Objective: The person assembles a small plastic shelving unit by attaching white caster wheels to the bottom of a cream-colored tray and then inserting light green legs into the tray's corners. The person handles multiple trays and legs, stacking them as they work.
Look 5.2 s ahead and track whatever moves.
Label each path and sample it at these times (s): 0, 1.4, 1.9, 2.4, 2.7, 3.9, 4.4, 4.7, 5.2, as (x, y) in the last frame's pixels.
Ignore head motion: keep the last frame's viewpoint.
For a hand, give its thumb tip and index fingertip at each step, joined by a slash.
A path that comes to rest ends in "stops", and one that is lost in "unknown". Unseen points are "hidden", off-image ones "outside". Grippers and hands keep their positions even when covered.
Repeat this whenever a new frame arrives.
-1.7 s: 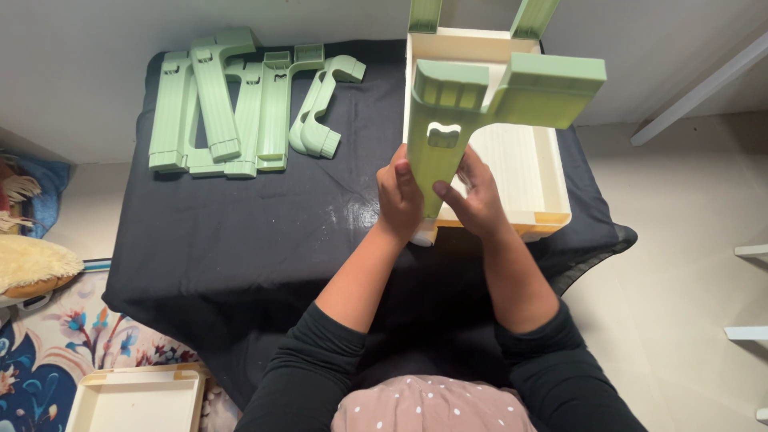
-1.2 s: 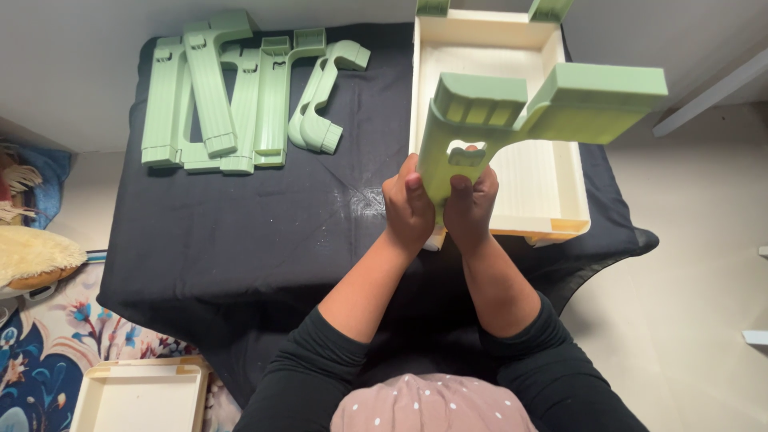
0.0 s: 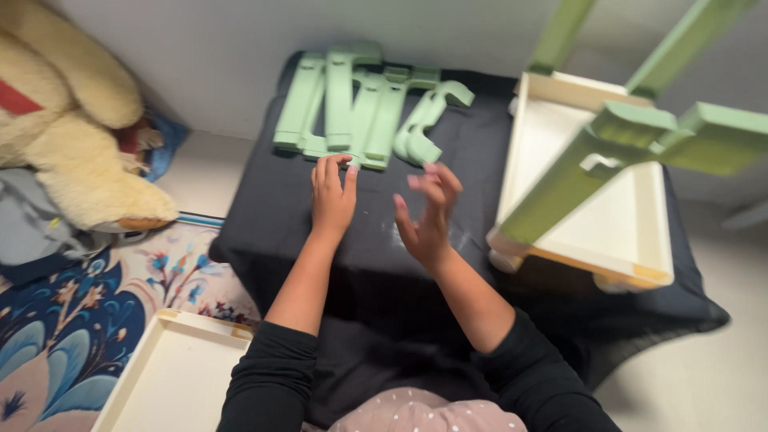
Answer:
light green plastic leg: (386, 116) (392, 113) (413, 68) (435, 169) (549, 251) (730, 203) (676, 194) (668, 195) (688, 207)
left hand: (354, 168)/(349, 159) (366, 167)/(369, 154) (374, 170)/(370, 143) (417, 259)/(406, 214) (488, 298)/(502, 266) (615, 263)/(653, 210) (580, 246)/(608, 204) (579, 250)/(611, 208) (638, 213)/(646, 203)
right hand: (398, 199)/(414, 182) (378, 163)/(392, 149) (407, 135)/(427, 105) (433, 246)/(455, 207) (510, 291)/(539, 262) (644, 262)/(692, 227) (609, 255)/(648, 221) (605, 257)/(640, 221) (663, 246)/(652, 220)

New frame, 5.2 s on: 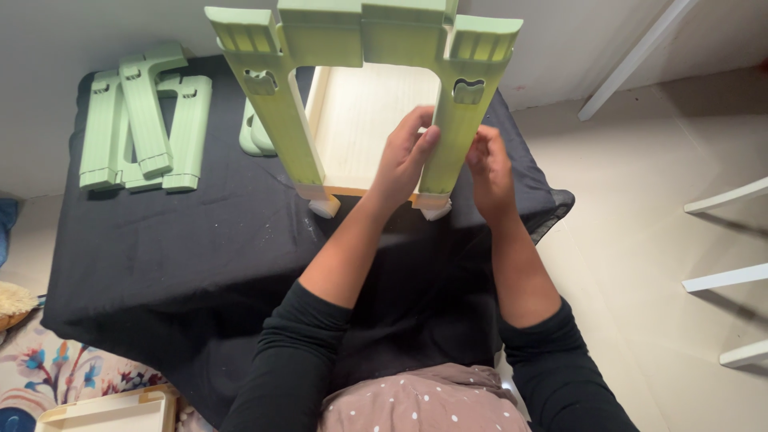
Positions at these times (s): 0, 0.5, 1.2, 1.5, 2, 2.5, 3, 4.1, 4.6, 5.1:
cream tray with caster wheels: (373, 110) (373, 110) (377, 104) (397, 101) (394, 104) (389, 101) (398, 91) (369, 114) (368, 79) (370, 69)
light green plastic leg: (271, 102) (271, 102) (271, 102) (271, 102) (308, 94) (309, 93) (321, 98) (435, 133) (498, 28) (498, 28)
light green plastic leg: (462, 110) (472, 109) (471, 105) (497, 105) (501, 100) (502, 97) (510, 80) outside stops
left hand: (437, 130)/(447, 119) (447, 129)/(451, 127) (442, 145)/(437, 133) (326, 159)/(300, 151) (350, 148)/(342, 120) (343, 149)/(340, 133) (341, 165)/(333, 152) (381, 180)/(361, 160) (363, 171)/(353, 134) (364, 145)/(366, 106)
right hand: (474, 154)/(466, 133) (485, 137)/(458, 129) (490, 136)/(462, 133) (521, 120)/(488, 113) (510, 129)/(487, 123) (508, 129)/(486, 119) (498, 133)/(500, 115) (401, 205)/(456, 156) (464, 134)/(495, 104) (401, 149)/(407, 103)

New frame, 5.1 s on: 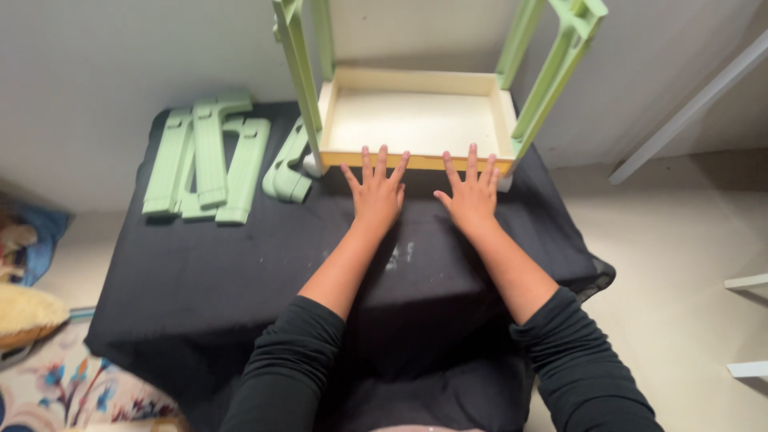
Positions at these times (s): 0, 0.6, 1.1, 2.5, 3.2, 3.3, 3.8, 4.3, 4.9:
cream tray with caster wheels: (415, 120) (420, 100) (417, 107) (409, 90) stops
cream plastic tray: outside outside outside outside outside outside outside (78, 402) (411, 219)
left hand: (401, 189)/(407, 153) (408, 176)/(419, 136) (366, 176)/(357, 150) outside/(131, 431) outside outside outside outside (304, 264)/(278, 232)
right hand: (436, 195)/(446, 152) (450, 178)/(458, 133) (445, 177)/(462, 132) (255, 319)/(227, 291) (195, 403)/(149, 417) (201, 403)/(161, 414) (183, 402)/(160, 406) (280, 328)/(255, 325) (537, 252)/(523, 236)

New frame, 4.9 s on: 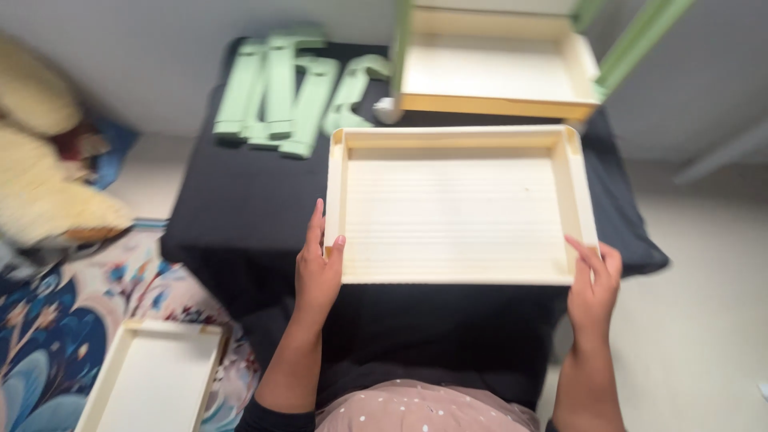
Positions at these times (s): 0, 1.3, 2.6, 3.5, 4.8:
cream plastic tray: (460, 206) (458, 202) (472, 228) (459, 213) (501, 199)
left hand: (341, 237)/(318, 202) (383, 264)/(372, 234) (393, 309)/(380, 268) (362, 260)/(363, 242) (397, 212)/(393, 181)
right hand: (582, 258)/(570, 240) (418, 301)/(424, 266) (519, 288)/(550, 265) (507, 305)/(511, 276) (438, 280)/(461, 264)

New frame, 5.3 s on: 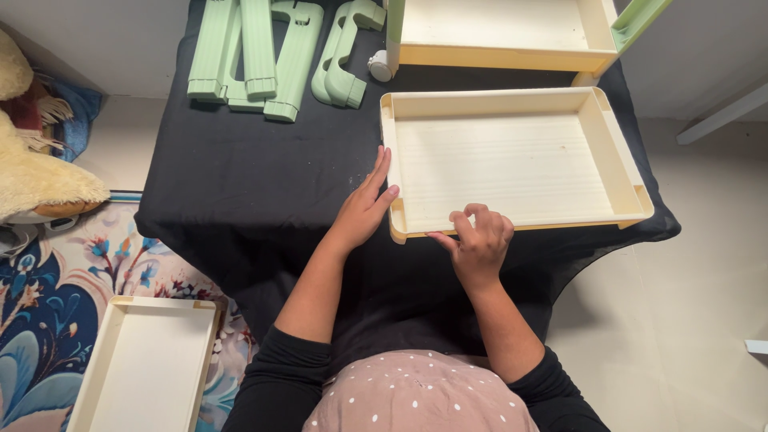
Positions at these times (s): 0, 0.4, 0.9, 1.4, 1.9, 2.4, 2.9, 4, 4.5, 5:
light green plastic leg: (258, 43) (258, 43) (258, 43) (258, 43) (258, 43) (267, 58) (289, 45) (282, 71) (293, 74) (294, 68)
bunch of light green legs: (212, 48) (212, 48) (212, 48) (212, 48) (212, 48) (212, 48) (212, 48) (223, 72) stops
left hand: (396, 187)/(386, 149) (400, 193)/(395, 161) (397, 193)/(393, 164) (294, 120)/(287, 104) (275, 106)/(247, 84) (280, 110)/(261, 95) (289, 121)/(280, 95) (239, 96)/(226, 99) (226, 91)/(237, 96) (230, 96)/(247, 102)
right hand: (428, 235)/(455, 218) (433, 224)/(463, 211) (428, 229)/(457, 205) (310, 235)/(311, 211) (277, 83)/(283, 60) (298, 89)/(314, 84) (297, 88)/(311, 83) (300, 86)/(306, 93) stops

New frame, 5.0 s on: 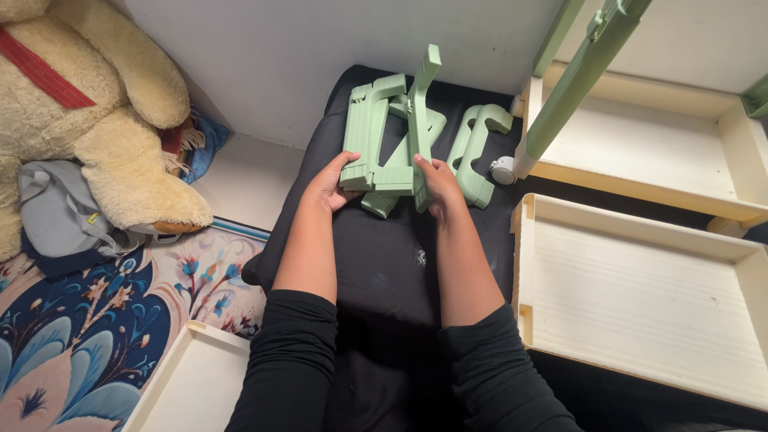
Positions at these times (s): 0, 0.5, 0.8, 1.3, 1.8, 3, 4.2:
cream plastic tray: (648, 294) (648, 294) (648, 294) (648, 294) (648, 294) (648, 294) (608, 279)
light green plastic leg: (419, 138) (430, 118) (414, 131) (411, 133) (402, 123) outside outside
bunch of light green legs: (362, 137) (361, 135) (379, 136) (380, 137) (372, 128) (734, 351) outside
left hand: (356, 152)/(365, 158) (357, 150)/(364, 155) (377, 160)/(383, 154) (374, 147)/(388, 156) (393, 164)/(385, 144) (654, 415)/(656, 319) (505, 272)/(503, 220)
right hand: (419, 154)/(415, 161) (451, 139)/(431, 141) (424, 146)/(418, 151) (424, 150)/(414, 156) (413, 147)/(405, 145) (661, 374)/(618, 336) outside/(765, 399)

